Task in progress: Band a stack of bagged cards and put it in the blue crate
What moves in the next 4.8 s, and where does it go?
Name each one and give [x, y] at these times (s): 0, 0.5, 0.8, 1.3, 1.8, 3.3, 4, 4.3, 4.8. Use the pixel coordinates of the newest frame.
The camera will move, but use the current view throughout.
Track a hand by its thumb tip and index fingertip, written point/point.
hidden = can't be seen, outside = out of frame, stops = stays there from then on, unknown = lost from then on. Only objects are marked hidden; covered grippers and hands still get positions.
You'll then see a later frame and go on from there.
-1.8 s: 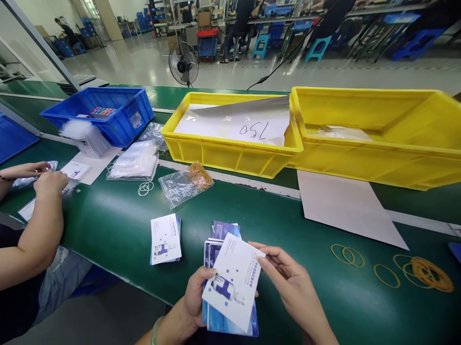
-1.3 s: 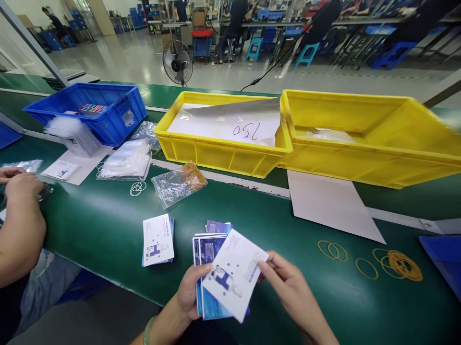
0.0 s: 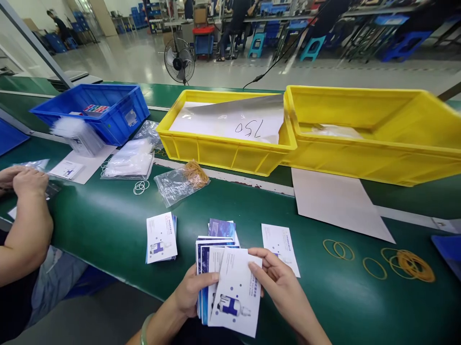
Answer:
stack of blue and white cards: [215, 280] [216, 273] [218, 273] [212, 267] [220, 283] [218, 275] [212, 271] [216, 275] [215, 266]
left hand: [220, 275]/[230, 264] [208, 256]/[222, 256] [211, 251]/[220, 251] [208, 249]/[224, 254] [224, 273]/[233, 264] [215, 258]/[230, 259] [208, 248]/[224, 257] [214, 254]/[225, 256] [204, 245]/[226, 251]
right hand: [250, 258]/[245, 255] [278, 266]/[277, 241] [263, 305]/[247, 301] [267, 318]/[246, 311] [253, 259]/[252, 256] [276, 261]/[271, 257] [270, 307]/[251, 298] [270, 263]/[260, 262] [302, 259]/[296, 251]

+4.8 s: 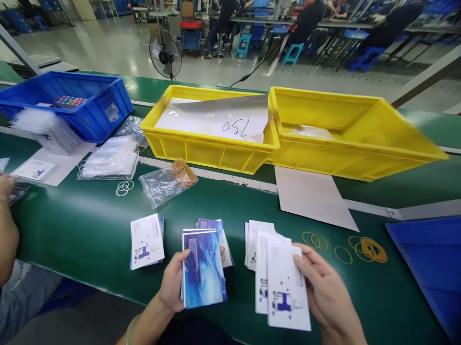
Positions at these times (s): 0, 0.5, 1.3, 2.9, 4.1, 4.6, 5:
stack of blue and white cards: [203, 268] [210, 275] [206, 271] hidden hidden hidden hidden
second stack of blue and white cards: [216, 230] [216, 230] [216, 230] [212, 247] hidden hidden hidden
left hand: [192, 248]/[214, 251] [202, 250]/[215, 253] [195, 249]/[220, 251] [204, 308]/[216, 332] unknown
right hand: [285, 254]/[279, 246] [243, 307]/[224, 303] [272, 258]/[268, 250] [212, 248]/[210, 219] unknown

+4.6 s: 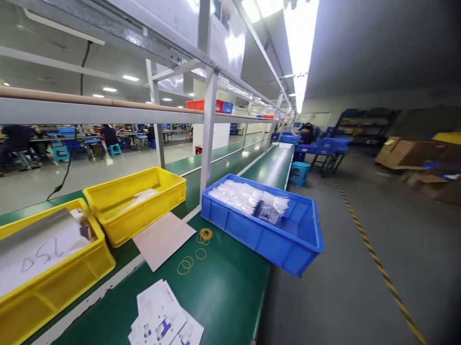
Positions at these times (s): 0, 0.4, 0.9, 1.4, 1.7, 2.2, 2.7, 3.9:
right hand: [112, 328]/[94, 315] outside [151, 328]/[152, 316] outside [162, 338]/[169, 314] outside outside [148, 317]/[153, 309]

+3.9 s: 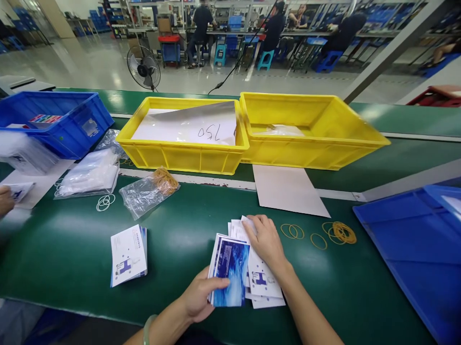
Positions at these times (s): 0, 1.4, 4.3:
second stack of blue and white cards: [230, 271] [193, 269] [187, 267]
left hand: [230, 280]/[237, 264] [184, 272]/[195, 255] [176, 258]/[196, 252]
right hand: [247, 222]/[246, 218] [265, 274]/[257, 278] unknown

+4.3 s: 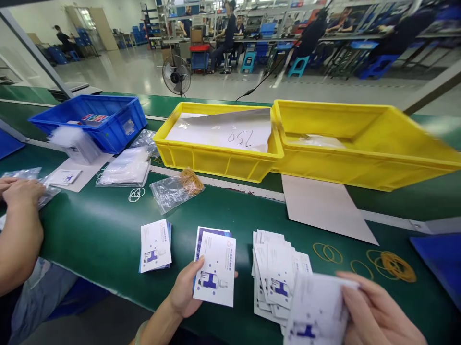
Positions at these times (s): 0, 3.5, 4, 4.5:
loose pile of white cards: [277, 276] [209, 326] [231, 289] [252, 254]

